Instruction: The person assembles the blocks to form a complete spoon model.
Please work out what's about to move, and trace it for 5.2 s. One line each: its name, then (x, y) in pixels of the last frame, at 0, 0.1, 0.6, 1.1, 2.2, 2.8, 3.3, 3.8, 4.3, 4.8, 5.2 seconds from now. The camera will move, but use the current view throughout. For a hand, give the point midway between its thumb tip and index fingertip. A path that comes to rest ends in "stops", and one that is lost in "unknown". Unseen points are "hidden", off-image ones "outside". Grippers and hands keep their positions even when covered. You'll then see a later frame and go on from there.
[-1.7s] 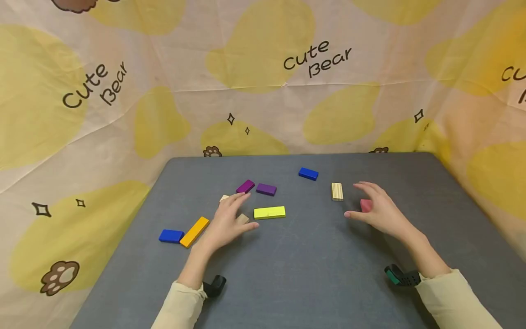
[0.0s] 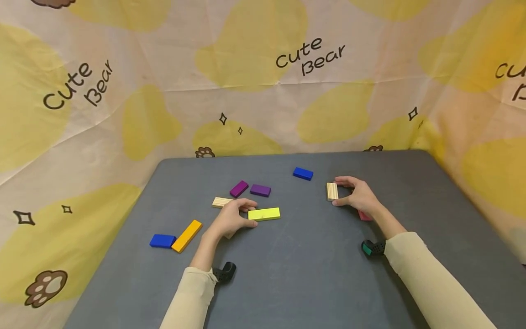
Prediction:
long yellow block: (264, 214) (264, 214) (263, 214) (263, 214) (269, 214) (278, 214) (280, 218) (284, 222) (287, 223) (297, 231) (297, 231)
left hand: (253, 216) (253, 215) (252, 216) (252, 216) (260, 220) (270, 220) (273, 224) (277, 224) (283, 222) (293, 230) (290, 230)

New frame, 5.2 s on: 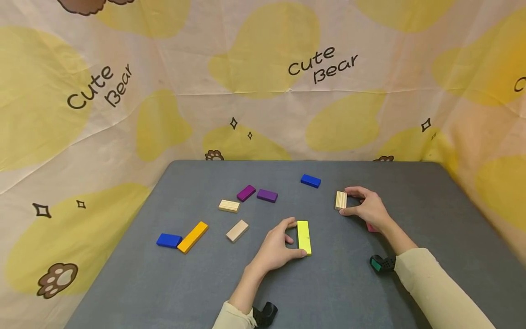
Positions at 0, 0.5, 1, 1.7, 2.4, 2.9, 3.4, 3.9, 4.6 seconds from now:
striped natural wood block: (341, 200) (340, 200) (329, 204) (310, 213) (309, 212) (300, 216) stops
right hand: (339, 201) (338, 201) (326, 204) (307, 213) (308, 212) (302, 213) (301, 215) (302, 214) (348, 205)

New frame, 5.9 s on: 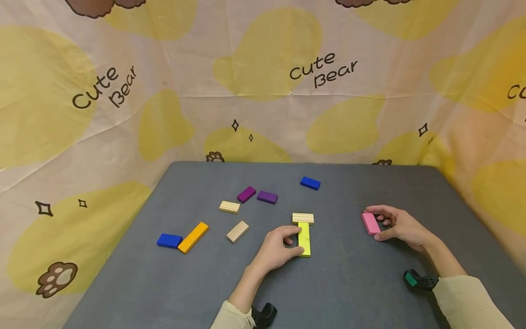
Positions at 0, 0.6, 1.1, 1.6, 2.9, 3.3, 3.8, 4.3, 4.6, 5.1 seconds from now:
pink block: (371, 224) (370, 223) (359, 227) (322, 249) (306, 268) stops
right hand: (367, 224) (367, 223) (353, 228) (316, 251) (302, 271) stops

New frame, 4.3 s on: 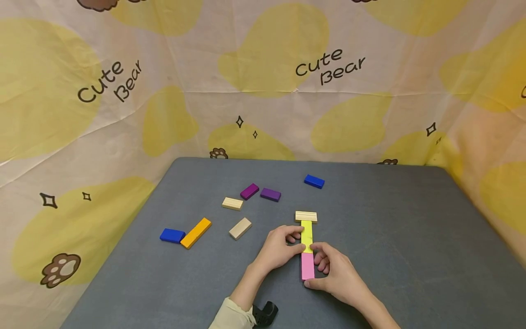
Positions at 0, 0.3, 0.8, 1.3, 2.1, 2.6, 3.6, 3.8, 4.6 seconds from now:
left hand: (300, 239) (300, 239) (300, 239) (300, 239) (293, 238) (230, 223) (235, 229) stops

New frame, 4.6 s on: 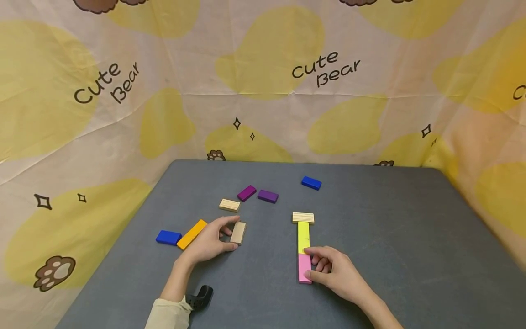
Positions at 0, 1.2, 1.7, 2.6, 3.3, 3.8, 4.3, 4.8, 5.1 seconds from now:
plain natural wood block: (238, 233) (297, 298) (305, 298) stops
left hand: (234, 232) (296, 294) (302, 292) (304, 293) (304, 293) (289, 287) (220, 227) (193, 223) (192, 224)

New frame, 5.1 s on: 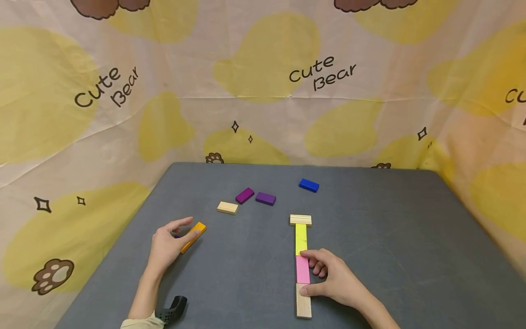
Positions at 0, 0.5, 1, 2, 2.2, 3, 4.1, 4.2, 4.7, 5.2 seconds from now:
long orange block: (192, 239) (192, 236) (192, 235) (196, 236) (196, 236) (195, 232) (199, 226) (201, 227) (221, 225) (251, 222)
left hand: (191, 226) (192, 228) (192, 230) (196, 234) (196, 234) (196, 230) (200, 224) (201, 224) (223, 223) (252, 222)

